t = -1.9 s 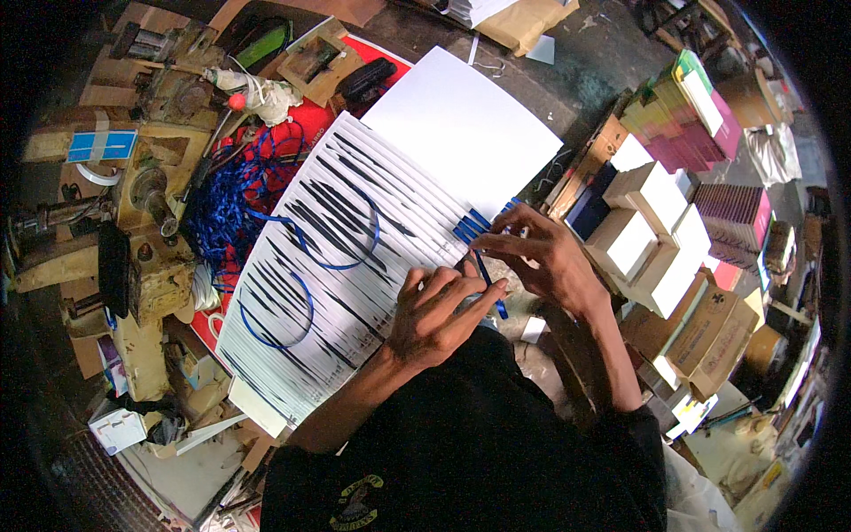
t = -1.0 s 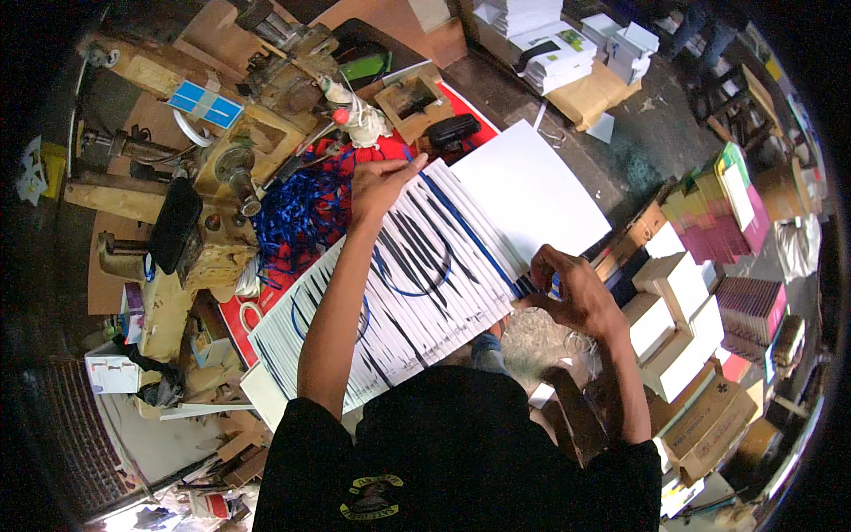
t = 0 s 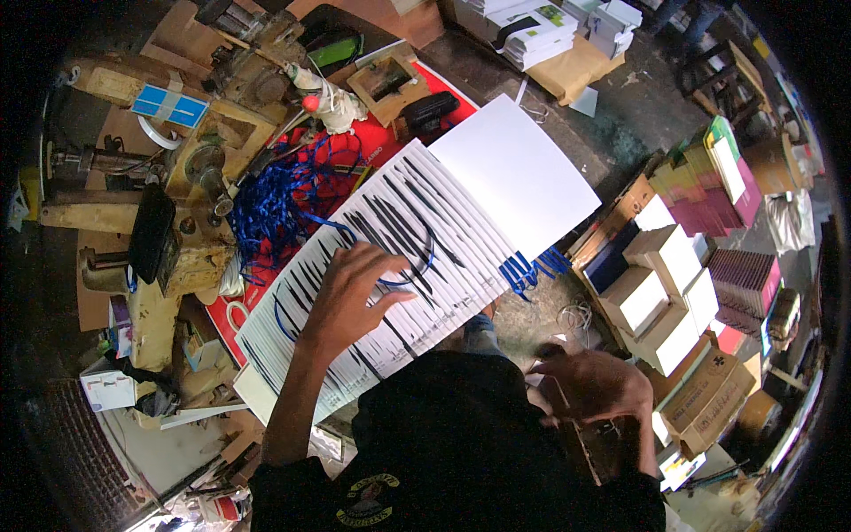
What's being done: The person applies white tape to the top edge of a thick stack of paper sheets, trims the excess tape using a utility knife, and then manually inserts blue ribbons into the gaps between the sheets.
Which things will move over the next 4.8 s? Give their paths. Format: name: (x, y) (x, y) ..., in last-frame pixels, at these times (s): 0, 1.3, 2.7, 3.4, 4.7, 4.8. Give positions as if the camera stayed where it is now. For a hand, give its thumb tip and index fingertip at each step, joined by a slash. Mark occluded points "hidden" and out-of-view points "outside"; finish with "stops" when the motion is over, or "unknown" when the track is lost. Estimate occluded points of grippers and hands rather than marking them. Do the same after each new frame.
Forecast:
blue ribbon: (410, 277) (495, 285) hidden hidden hidden hidden
blue ribbon: (283, 317) (283, 317) (548, 310) (496, 284) hidden hidden
left hand: (402, 292)/(401, 270) (461, 254)/(463, 237) (477, 363)/(479, 353) (443, 266)/(449, 244) (414, 215)/(394, 198) (346, 172)/(326, 167)
right hand: (548, 413)/(533, 379) (509, 300)/(505, 298) (489, 350)/(492, 342) (506, 302)/(498, 306) (520, 306)/(524, 301) (535, 312)/(541, 309)

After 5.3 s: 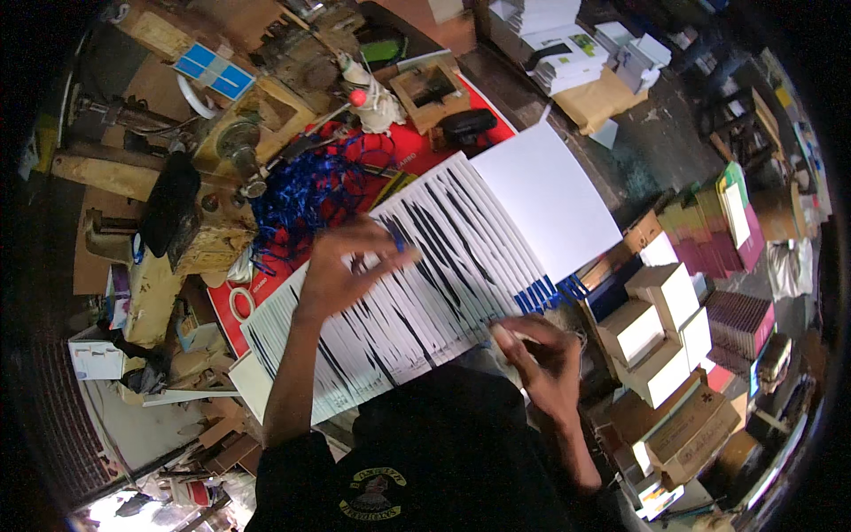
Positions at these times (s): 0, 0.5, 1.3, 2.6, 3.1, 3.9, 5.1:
blue ribbon: (398, 241) (460, 255) (678, 311) (513, 310) (509, 310) hidden hidden
blue ribbon: hidden (356, 227) (402, 262) (388, 272) (388, 272) (455, 291) (501, 312)
left hand: (407, 261)/(402, 256) (428, 358)/(434, 342) (382, 225)/(382, 221) (490, 287)/(490, 275) (494, 290)/(488, 267) (428, 285)/(417, 279) (482, 294)/(488, 274)
right hand: (497, 338)/(497, 323) (499, 300)/(479, 301) (694, 360)/(679, 367) (522, 325)/(519, 326) (520, 324)/(516, 323) (487, 337)/(484, 330) (511, 327)/(505, 329)

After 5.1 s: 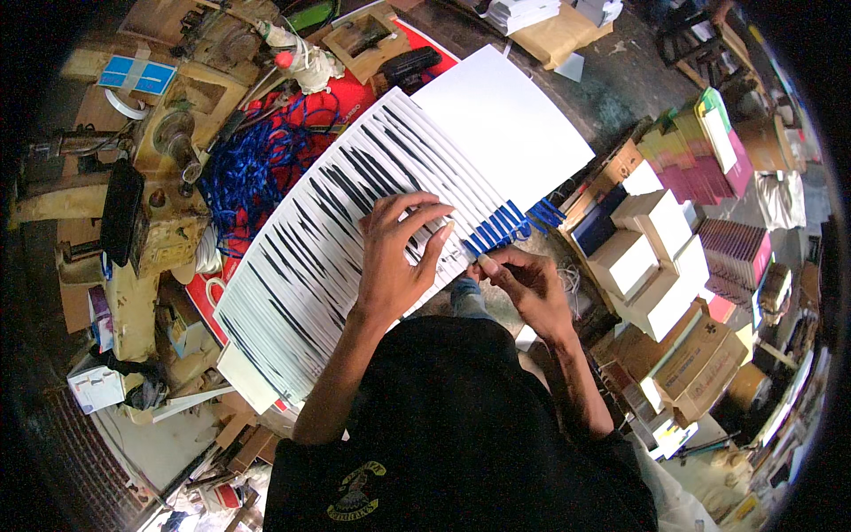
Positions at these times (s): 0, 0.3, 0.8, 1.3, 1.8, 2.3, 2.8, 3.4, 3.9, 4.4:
blue ribbon: hidden hidden hidden hidden hidden (454, 318) (580, 477) (517, 363) (469, 255) (471, 249)
left hand: (445, 233)/(448, 210) (453, 234)/(449, 211) (406, 210)/(401, 189) (323, 132)/(316, 122) (321, 124)/(321, 118) (434, 410)/(438, 394) (470, 372)/(508, 365) (399, 258)/(425, 223) (441, 231)/(443, 213) (461, 250)/(446, 212)
right hand: (485, 265)/(479, 269) (484, 265)/(478, 268) (497, 266)/(488, 263) (567, 246)/(560, 242) (534, 258)/(534, 248) (483, 417)/(466, 393) (613, 354)/(598, 335) (537, 380)/(532, 383) (482, 267)/(479, 271) (487, 268)/(479, 267)

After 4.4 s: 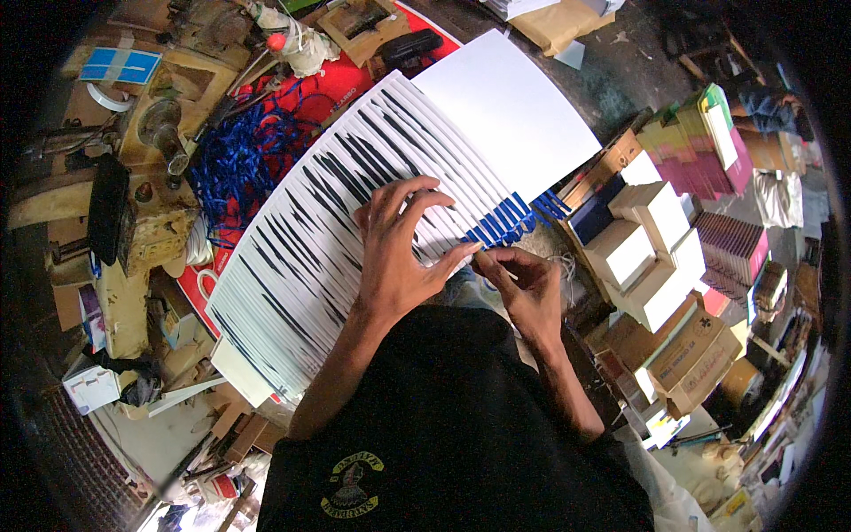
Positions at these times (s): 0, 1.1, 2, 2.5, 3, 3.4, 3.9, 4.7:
blue ribbon: hidden (264, 199) (324, 250) (480, 201) (570, 379) (524, 431) (579, 397) (468, 249)
blue ribbon: hidden hidden (335, 281) (488, 294) (463, 399) (443, 414) (152, 254) (383, 166)
blue ribbon: hidden hidden (325, 296) (291, 298) (269, 292) stops
blue ribbon: hidden hidden (309, 314) (282, 328) (262, 308) stops
left hand: (463, 244)/(448, 205) (267, 238)/(267, 236) (323, 334)/(315, 330) (272, 323)/(261, 319) (494, 373)/(525, 343) (471, 461)/(522, 385) (130, 291)/(152, 295) (435, 221)/(408, 200)
right hand: (488, 262)/(480, 260) (449, 326)/(457, 315) (360, 295)/(363, 289) (569, 275)/(566, 262) (555, 448)/(553, 436) (546, 465)/(546, 456) (586, 437)/(589, 415) (481, 266)/(479, 261)

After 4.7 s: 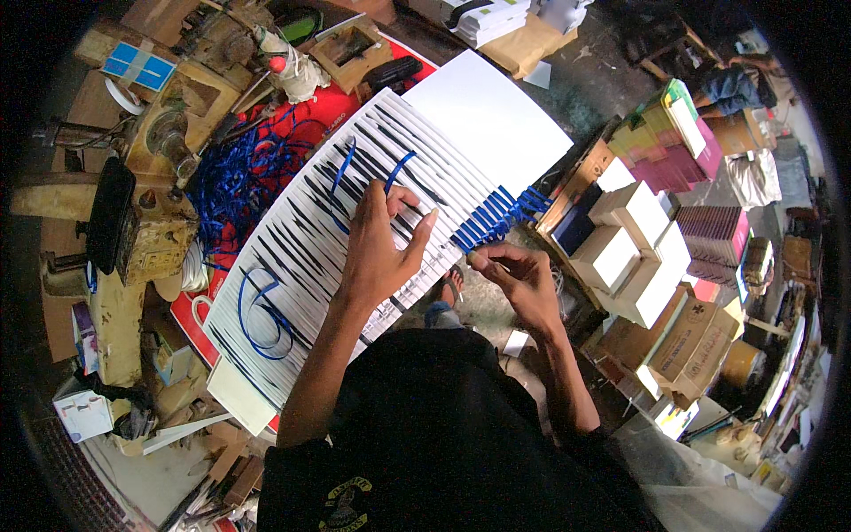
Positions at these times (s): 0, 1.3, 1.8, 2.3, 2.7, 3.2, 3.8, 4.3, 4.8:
blue ribbon: (379, 170) (535, 297) (493, 309) (453, 288) (450, 293) (473, 277) (478, 303) (383, 184) (375, 186)
left hand: (430, 219)/(403, 200) (500, 343)/(514, 309) (480, 390)/(483, 360) (420, 241)/(417, 218) (456, 249)/(418, 202) (453, 276)/(459, 236) (476, 331)/(495, 312) (332, 120)/(317, 133) (316, 110)/(326, 113)
right hand: (476, 260)/(473, 258) (517, 328)/(511, 315) (484, 267)/(481, 265) (470, 268)/(468, 264) (470, 261)/(465, 259) (492, 283)/(485, 275) (477, 259)/(464, 246) (475, 247)/(475, 219) (465, 255)/(457, 195)

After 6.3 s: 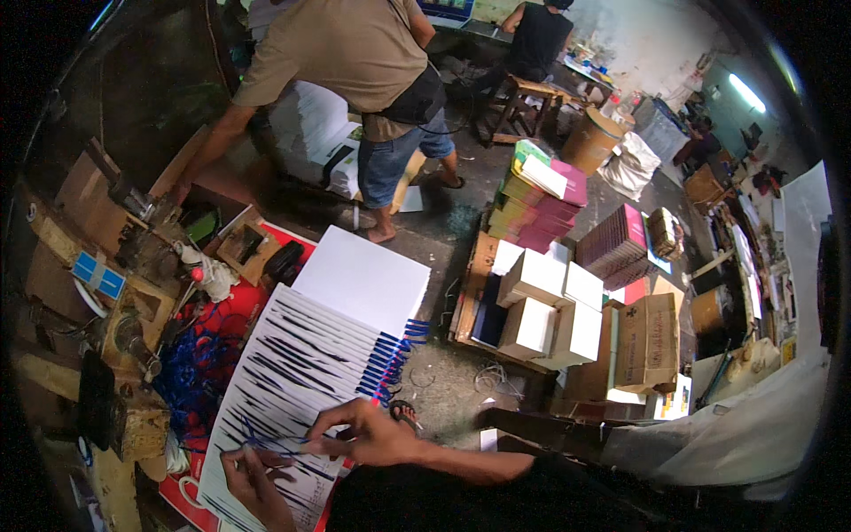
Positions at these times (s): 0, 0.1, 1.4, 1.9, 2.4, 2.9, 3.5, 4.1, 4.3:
blue ribbon: (273, 442) (304, 435) (374, 407) (374, 400) (369, 397) (365, 395) hidden hidden hidden
blue ribbon: (255, 436) (256, 434) (240, 471) (240, 471) (240, 471) (240, 471) (338, 450) (368, 414) (364, 406)
left hand: (255, 448)/(262, 454) (231, 445)/(235, 449) (363, 422)/(360, 414) (340, 395)/(335, 394) (347, 392)/(331, 379) (355, 401)/(328, 382) (364, 514)/(365, 506) (331, 397)/(326, 386) (334, 396)/(331, 386)
right hand: (315, 451)/(310, 444) (369, 473)/(358, 464) (390, 421)/(387, 420) (384, 409)/(383, 409) (383, 405)/(379, 405) (380, 399)/(379, 399) (382, 504)/(362, 499) (385, 420)/(384, 419) (379, 413)/(378, 412)

